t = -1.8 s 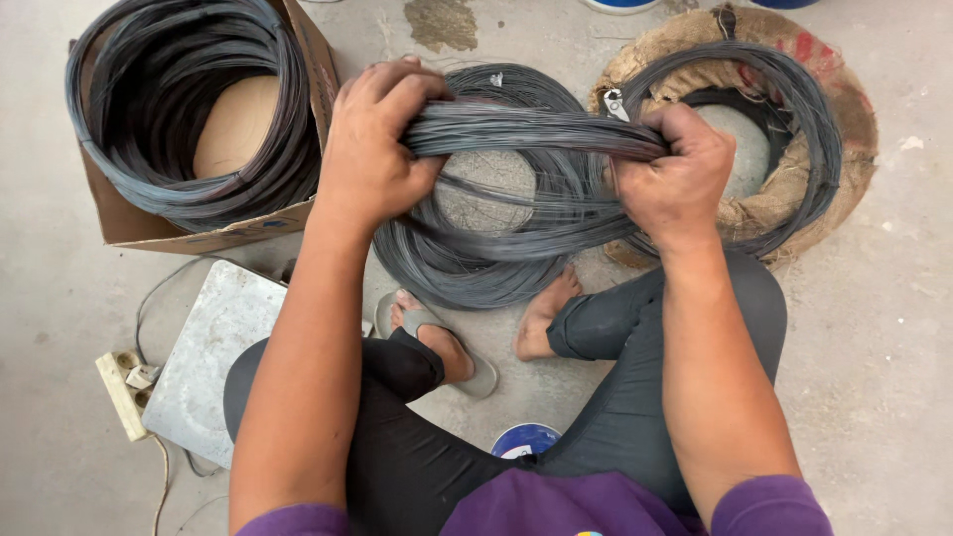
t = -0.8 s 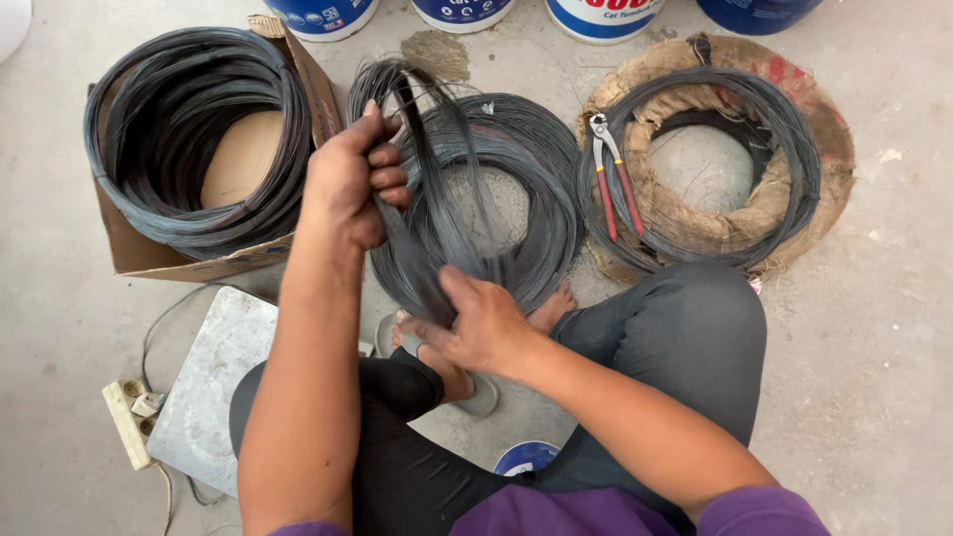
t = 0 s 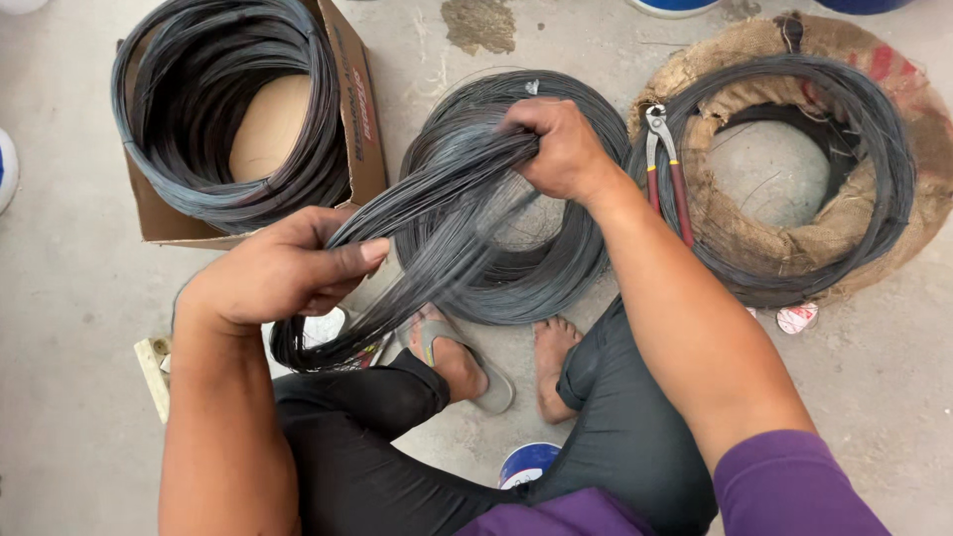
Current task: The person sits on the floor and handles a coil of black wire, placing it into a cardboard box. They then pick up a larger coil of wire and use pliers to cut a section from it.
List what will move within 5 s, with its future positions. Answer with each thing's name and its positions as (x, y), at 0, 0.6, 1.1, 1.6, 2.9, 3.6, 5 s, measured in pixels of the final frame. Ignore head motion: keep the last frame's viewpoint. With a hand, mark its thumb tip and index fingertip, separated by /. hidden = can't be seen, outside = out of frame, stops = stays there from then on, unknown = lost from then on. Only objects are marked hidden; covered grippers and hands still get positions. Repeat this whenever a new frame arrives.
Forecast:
small coil of black wire: (405, 246) (397, 214) (422, 232) (433, 171) (434, 157) (459, 149) hidden
red-handled pliers: (663, 167) (663, 167) (663, 167) (658, 152) (652, 147) (572, 267) (542, 298)
left hand: (386, 243)/(352, 262) (358, 223)/(288, 121) (428, 202)/(411, 206) (406, 114)/(416, 158) (372, 54)/(362, 126) (397, 77)/(396, 79) unknown
right hand: (513, 149)/(496, 129) (483, 160)/(497, 174) (451, 204)/(455, 114) (618, 201)/(647, 179) (629, 185)/(659, 179) (568, 311)/(570, 294) (584, 328)/(574, 326)

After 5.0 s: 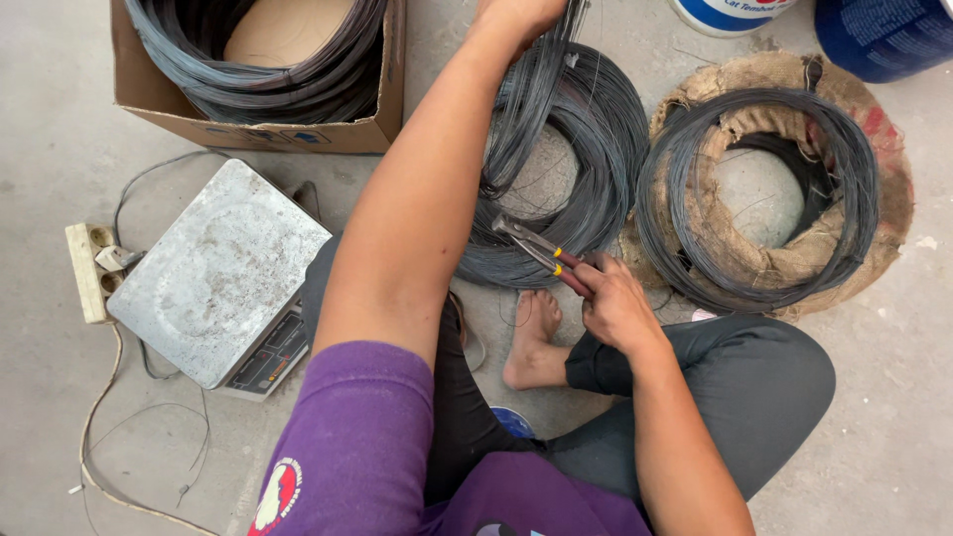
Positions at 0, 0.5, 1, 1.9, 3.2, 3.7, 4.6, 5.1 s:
small coil of black wire: hidden hidden (501, 86) (500, 83) (404, 101) (440, 103) (468, 94) (468, 101)
red-handled pliers: (554, 259) (567, 251) (664, 234) (638, 182) (521, 173) (565, 169) (500, 152) (481, 161)
right hand: (586, 297)/(577, 293) (590, 295)/(576, 276) (631, 253)/(655, 234) (614, 232)/(615, 217) (516, 225)/(510, 207) (547, 216)/(547, 198) (504, 212)/(498, 200) (494, 217)/(484, 198)

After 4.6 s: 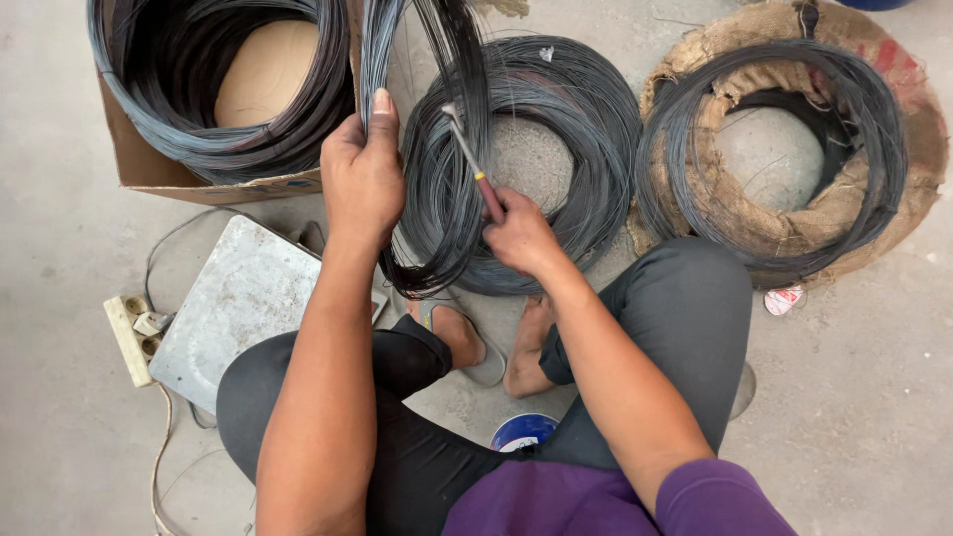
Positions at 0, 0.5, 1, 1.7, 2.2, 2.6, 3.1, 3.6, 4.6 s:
red-handled pliers: (478, 176) (460, 186) (495, 180) (452, 166) (445, 160) (442, 170) (448, 173) (450, 181) (450, 185)
left hand: (381, 95)/(381, 151) (389, 106)/(382, 158) (392, 110)/(389, 158) (401, 135)/(409, 180) (402, 140)/(409, 186) (400, 138)/(407, 183) (400, 137)/(408, 184) (397, 129)/(405, 174) (392, 126)/(403, 169)
right hand: (496, 231)/(489, 219) (486, 238)/(475, 219) (505, 238)/(500, 221) (462, 216)/(456, 200) (451, 207)/(454, 187) (447, 218)/(455, 193) (456, 216)/(454, 201) (457, 232)/(460, 204) (461, 232)/(463, 211)

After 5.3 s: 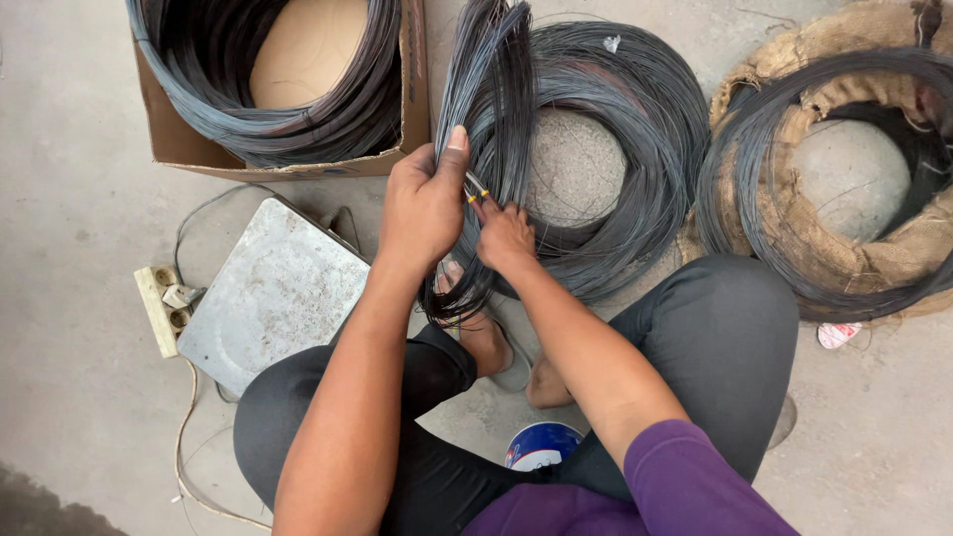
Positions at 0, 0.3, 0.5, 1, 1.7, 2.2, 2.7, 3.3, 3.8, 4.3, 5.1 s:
small coil of black wire: (484, 152) (483, 152) (484, 155) (468, 142) (472, 119) (478, 152) (263, 242) outside outside outside (50, 479)
red-handled pliers: (478, 197) (479, 197) (482, 201) (520, 144) (598, 202) (643, 235) stops
left hand: (457, 133)/(463, 181) (453, 133)/(457, 183) (450, 134)/(456, 181) (441, 107)/(456, 152) (446, 81)/(465, 137) (387, 268)/(405, 347) outside outside outside outside outside
right hand: (483, 238)/(485, 210) (487, 234)/(486, 208) (494, 234)/(489, 211) (516, 209)/(513, 186) (651, 135)/(654, 162) (486, 180)/(488, 185) (358, 197)/(368, 226) (147, 404)/(125, 406) (129, 484)/(138, 476) outside/(126, 535) (217, 389)/(236, 391)

